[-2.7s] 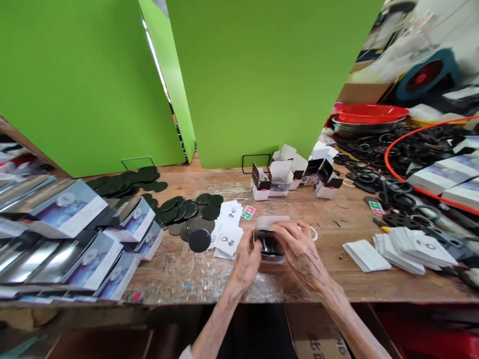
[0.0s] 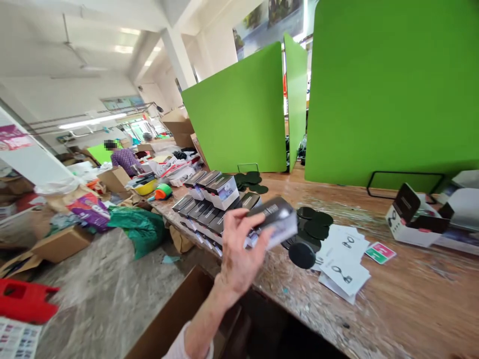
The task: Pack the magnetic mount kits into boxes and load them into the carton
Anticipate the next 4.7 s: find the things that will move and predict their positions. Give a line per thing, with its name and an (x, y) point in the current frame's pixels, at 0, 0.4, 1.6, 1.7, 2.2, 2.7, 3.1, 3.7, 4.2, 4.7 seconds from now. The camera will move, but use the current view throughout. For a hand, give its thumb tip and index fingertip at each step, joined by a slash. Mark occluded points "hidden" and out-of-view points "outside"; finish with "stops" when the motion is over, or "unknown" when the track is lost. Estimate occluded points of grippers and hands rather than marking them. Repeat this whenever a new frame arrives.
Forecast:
magnetic mount kit box: (271, 222) (202, 187) (195, 180) stops
magnetic mount kit box: (415, 217) (415, 217) (415, 217) (415, 217) (415, 217) (433, 306) (413, 301) (414, 299) (419, 304) (416, 309)
black round disc: (302, 255) (302, 255) (304, 252) (303, 254) (316, 260) (450, 305) hidden hidden hidden hidden
white instruction leaflet: (345, 273) (345, 273) (339, 268) (338, 269) (338, 263) (471, 305) hidden hidden hidden hidden
left hand: (269, 229)/(265, 217) (250, 197)/(240, 187) (306, 256)/(301, 240) (306, 257)/(299, 243) (310, 250)/(301, 245) (426, 310)/(412, 276) (388, 299)/(400, 267) (387, 296)/(405, 273) (395, 295)/(404, 280) (400, 308)/(413, 291)

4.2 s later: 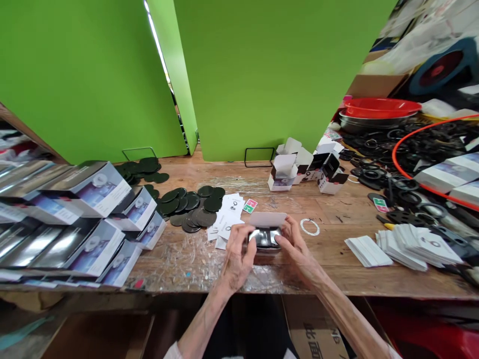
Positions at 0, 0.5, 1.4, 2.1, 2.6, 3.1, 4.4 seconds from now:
magnetic mount kit box: (266, 235) (264, 240) (140, 277) outside outside stops
magnetic mount kit box: (283, 174) (283, 174) (283, 174) (283, 174) (280, 176) (285, 212) (285, 212)
black round disc: hidden hidden hidden hidden hidden (203, 224) (224, 224)
left hand: (252, 239)/(256, 226) (255, 247)/(260, 231) (111, 317)/(110, 285) outside (196, 262)/(203, 260) (221, 233)/(218, 231) (214, 219)/(210, 221)
right hand: (278, 233)/(278, 215) (273, 249)/(266, 231) unknown

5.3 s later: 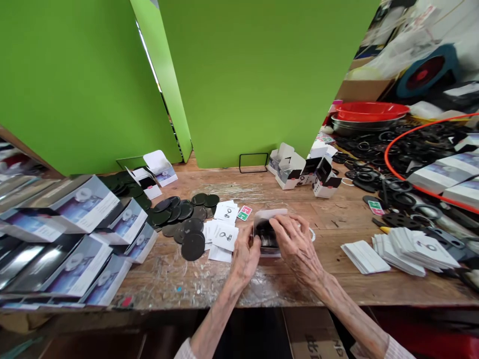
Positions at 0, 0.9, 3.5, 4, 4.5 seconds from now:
magnetic mount kit box: (269, 235) (270, 242) outside stops
magnetic mount kit box: (161, 169) (161, 169) hidden (173, 179) hidden
left hand: (257, 236)/(261, 222) (265, 250)/(263, 231) (109, 274)/(110, 263) unknown
right hand: (277, 230)/(265, 220) (282, 249)/(278, 232) unknown

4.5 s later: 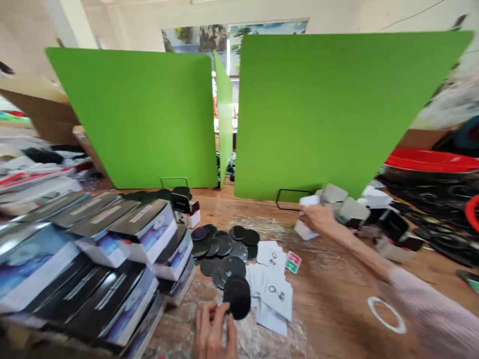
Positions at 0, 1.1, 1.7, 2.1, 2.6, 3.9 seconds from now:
magnetic mount kit box: (186, 210) (350, 299) (386, 316) (386, 316) (386, 316) (379, 355)
black round disc: hidden (243, 287) (224, 285) (214, 266) (348, 313) hidden
white instruction leaflet: (277, 294) (277, 294) (278, 288) (285, 296) (363, 314) hidden
left hand: (226, 314)/(230, 306) (245, 303)/(234, 283) (228, 286)/(231, 281) (220, 273)/(219, 271) (316, 310)/(298, 287) (352, 350)/(328, 306)

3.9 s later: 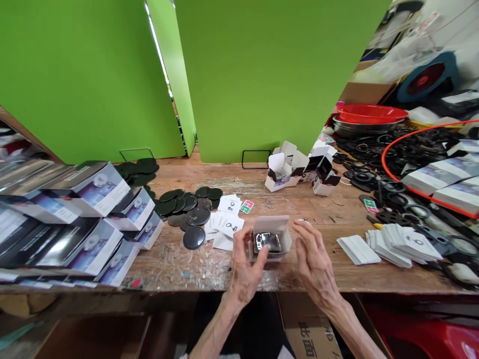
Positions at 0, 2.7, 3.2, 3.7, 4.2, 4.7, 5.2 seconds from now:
magnetic mount kit box: (270, 242) hidden hidden outside stops
magnetic mount kit box: (278, 174) (278, 174) (275, 176) (280, 209) (280, 209) (280, 209) (281, 215)
black round disc: (194, 237) (194, 237) (194, 237) (194, 237) (192, 241) (223, 239) (291, 199)
white instruction leaflet: (231, 225) (231, 225) (231, 225) (231, 225) (229, 230) (233, 232) (298, 196)
right hand: (289, 241)/(282, 226) (280, 253)/(275, 241) (273, 178)/(276, 182) (246, 238)/(245, 229) (238, 229)/(234, 233) (235, 233)/(235, 231) (305, 204)/(300, 202)

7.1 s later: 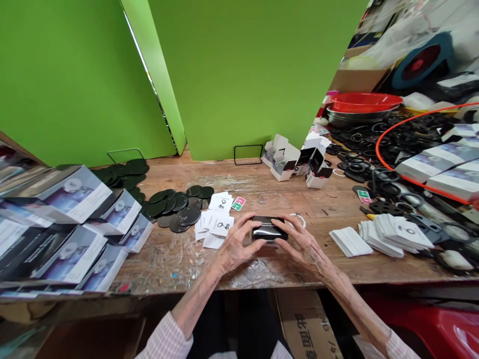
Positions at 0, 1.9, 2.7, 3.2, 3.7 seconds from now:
magnetic mount kit box: (268, 231) outside stops
magnetic mount kit box: (284, 163) (284, 163) (280, 180) (279, 201) (279, 201)
right hand: (279, 238)/(273, 221) (279, 250)/(272, 242) (286, 186)/(290, 189) (229, 239)/(223, 227) (236, 213)/(236, 216)

